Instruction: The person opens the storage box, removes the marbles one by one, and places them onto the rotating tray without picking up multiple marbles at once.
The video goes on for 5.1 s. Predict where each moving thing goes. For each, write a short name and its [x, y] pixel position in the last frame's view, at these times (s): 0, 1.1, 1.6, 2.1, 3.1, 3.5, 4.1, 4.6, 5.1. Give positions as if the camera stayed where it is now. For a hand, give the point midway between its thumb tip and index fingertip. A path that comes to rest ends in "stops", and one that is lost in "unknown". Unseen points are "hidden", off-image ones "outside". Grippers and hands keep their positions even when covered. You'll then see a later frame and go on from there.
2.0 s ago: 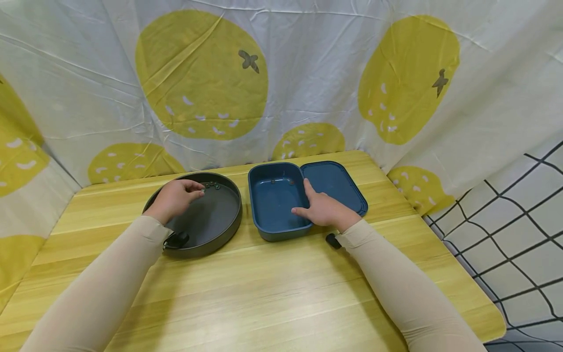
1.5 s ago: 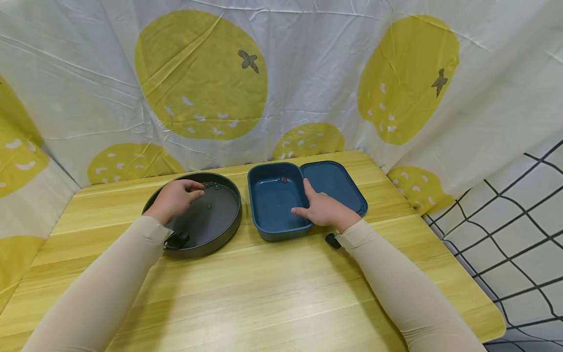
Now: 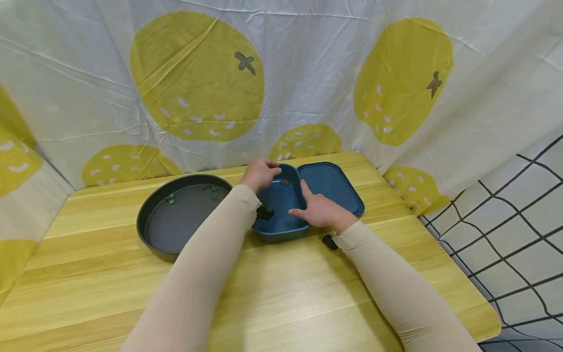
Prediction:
left hand: [286, 168] [296, 186] [298, 192] [299, 187] [253, 168] [214, 184] [206, 190] [205, 191] [221, 179]

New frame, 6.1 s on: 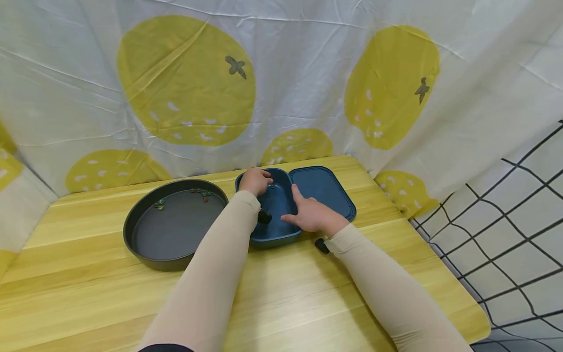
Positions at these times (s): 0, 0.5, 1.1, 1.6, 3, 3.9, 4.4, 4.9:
left hand: [278, 178] [281, 187] [289, 193] [290, 194] [254, 178] [201, 191] [181, 200] [179, 204]

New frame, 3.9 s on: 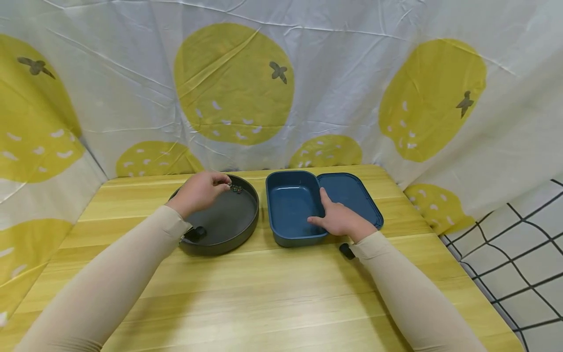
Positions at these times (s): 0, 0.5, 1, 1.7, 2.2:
left hand: [236, 186] [217, 193] stops

